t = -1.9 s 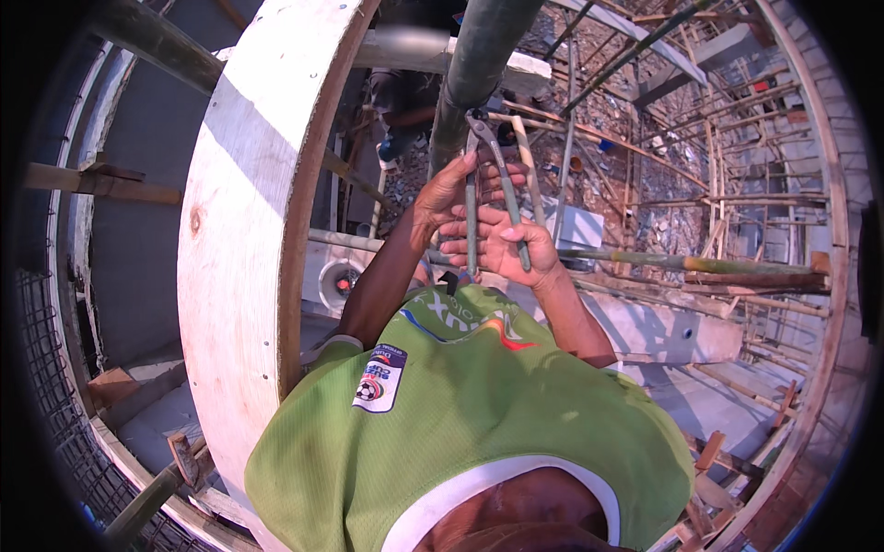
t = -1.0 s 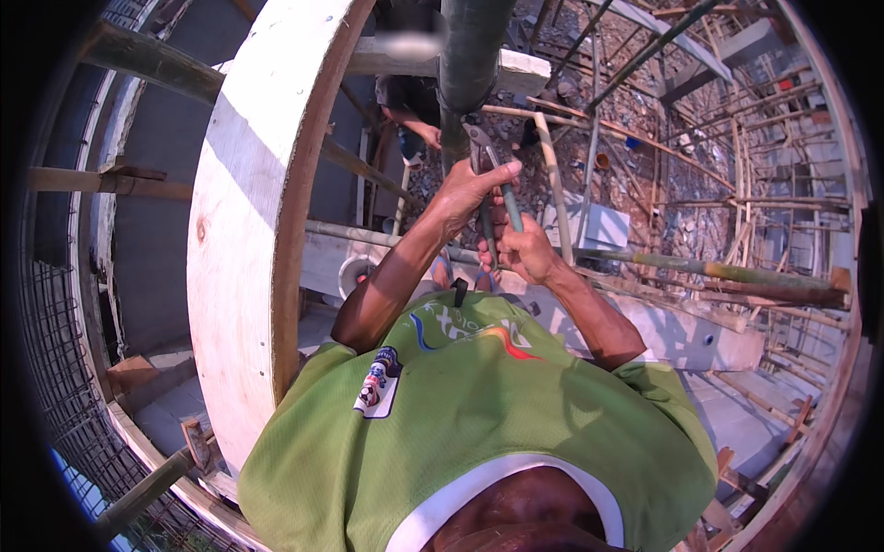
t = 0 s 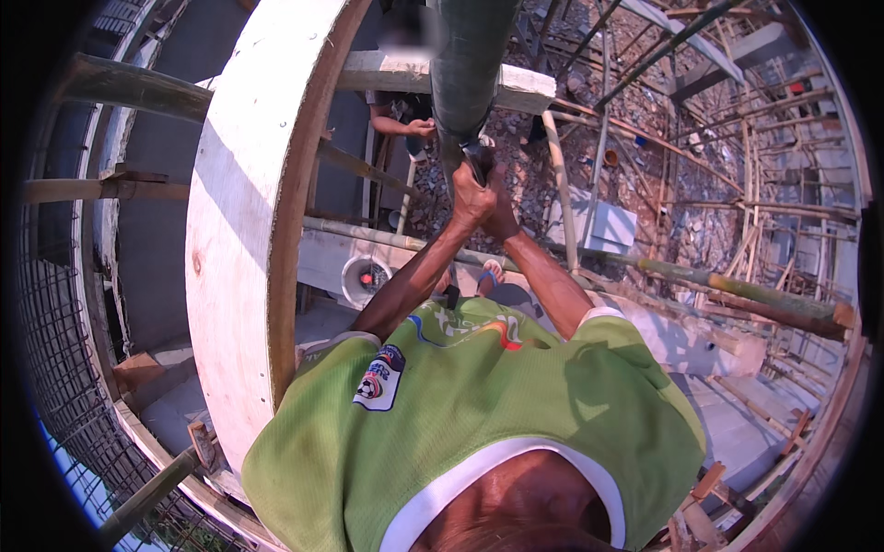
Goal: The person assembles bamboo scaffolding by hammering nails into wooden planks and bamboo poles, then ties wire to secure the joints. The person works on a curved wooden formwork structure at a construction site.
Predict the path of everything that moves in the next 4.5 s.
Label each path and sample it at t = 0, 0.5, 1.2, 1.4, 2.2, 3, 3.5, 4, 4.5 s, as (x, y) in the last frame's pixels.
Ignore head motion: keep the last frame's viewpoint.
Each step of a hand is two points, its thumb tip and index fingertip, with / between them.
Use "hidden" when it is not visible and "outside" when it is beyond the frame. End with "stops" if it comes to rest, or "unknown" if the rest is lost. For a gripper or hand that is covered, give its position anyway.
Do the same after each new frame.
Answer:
long steel pincers with green handles: (479, 163) (481, 202) (480, 214) (483, 210) (482, 206) (536, 221) (484, 198) (492, 206) (494, 199)
thin steel tie wire: (470, 139) (470, 139) (470, 139) (470, 139) (470, 139) (479, 159) (467, 159) stops
left hand: (501, 168)/(491, 155) (515, 164)/(506, 178) (476, 160)/(498, 178) (481, 157)/(514, 174) (470, 153)/(506, 163) (478, 130)/(498, 146) (462, 147)/(468, 171) (466, 150)/(469, 174) (465, 153)/(460, 176)
right hand: (465, 198)/(473, 168) (482, 247)/(505, 224) (494, 264)/(470, 251) (501, 265)/(477, 248) (515, 262)/(463, 233) (542, 277)/(524, 244) (496, 261)/(477, 227) (506, 262)/(483, 225) (507, 257)/(487, 222)

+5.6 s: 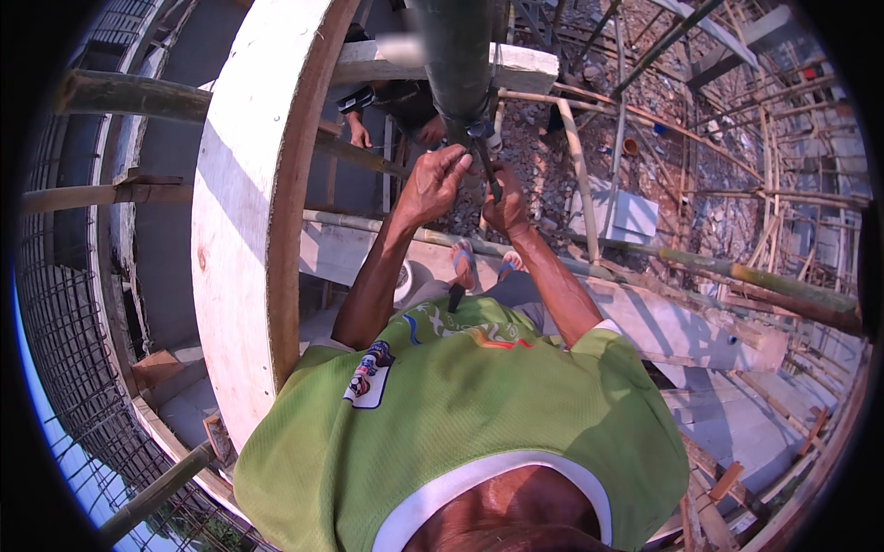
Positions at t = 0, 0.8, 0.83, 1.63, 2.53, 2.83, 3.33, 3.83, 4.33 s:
long steel pincers with green handles: (488, 166) (487, 185) (486, 186) (469, 201) (481, 204) (467, 204) (469, 191) (518, 272) (560, 265)
left hand: (469, 157)/(464, 171) (514, 170)/(490, 169) (514, 167)/(496, 172) (468, 163)/(494, 150) (438, 133)/(481, 137) (377, 68)/(396, 57) (471, 203)/(484, 196) (509, 292)/(524, 269) (502, 273)/(504, 243)
right hand: (487, 180)/(482, 174) (488, 245)/(495, 209) (489, 247)/(497, 208) (491, 295)/(467, 253) (518, 296)/(488, 265) (479, 301)/(450, 265) (485, 302)/(449, 277) (495, 318)/(477, 295) (542, 289)/(531, 275)

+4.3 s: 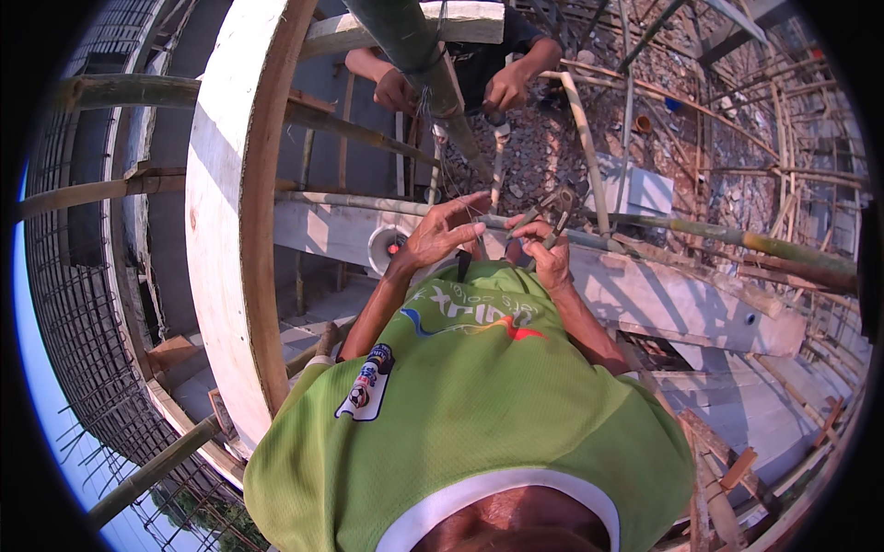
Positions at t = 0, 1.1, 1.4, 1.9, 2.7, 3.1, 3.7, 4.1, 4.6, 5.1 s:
long steel pincers with green handles: (547, 221) (564, 249) hidden hidden (514, 120) (511, 114) (512, 118) (520, 122) (530, 87) (466, 19)
left hand: (482, 228)/(487, 201) (417, 216)/(423, 211) (429, 207)/(435, 204) (421, 216)/(426, 209) (405, 247)/(407, 246) (408, 263)/(416, 262) (435, 277)/(437, 273) (427, 286)/(429, 285) (436, 282)/(437, 281) (409, 263)/(407, 262)
right hand: (529, 246)/(517, 233) (560, 258)/(553, 256) (572, 259)/(567, 260) (561, 251)/(556, 256) (507, 149)/(502, 147) (502, 144)/(499, 141) (508, 146)/(505, 148) (505, 139)/(506, 147) (512, 121)/(526, 103) (534, 260)/(536, 256)

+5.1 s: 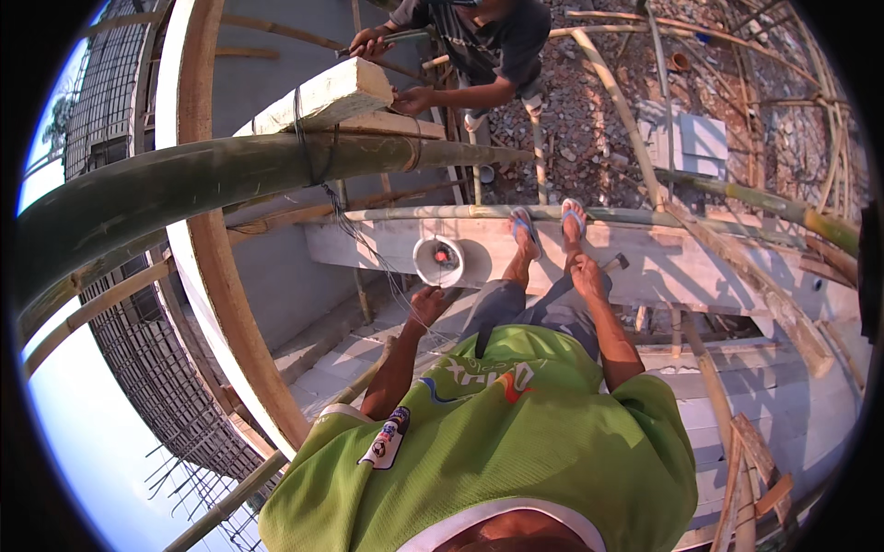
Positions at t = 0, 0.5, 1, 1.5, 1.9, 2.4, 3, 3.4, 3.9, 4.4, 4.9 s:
thin steel tie wire: (338, 207) (338, 207) (338, 207) (338, 207) (338, 207) (338, 207) (338, 207) (338, 207) (338, 207) (384, 187) (361, 181)
left hand: (442, 292)/(442, 288) (457, 295)/(458, 295) (467, 326)/(464, 335) (474, 329)/(478, 327) (346, 180)/(316, 161) (359, 229)/(347, 217) (494, 330)/(493, 329) (493, 305)/(490, 304) (477, 285)/(474, 285) (454, 230)/(452, 225) (305, 234)/(301, 189)
right hand: (574, 264)/(576, 258) (585, 282)/(589, 277) (582, 256)/(579, 253) (595, 271)/(603, 278) (624, 268)/(625, 267) (615, 286)/(619, 289) (608, 309)/(613, 309) (586, 289)/(581, 293) (567, 295)/(568, 292) (510, 196)/(513, 177) (392, 175)/(407, 84)

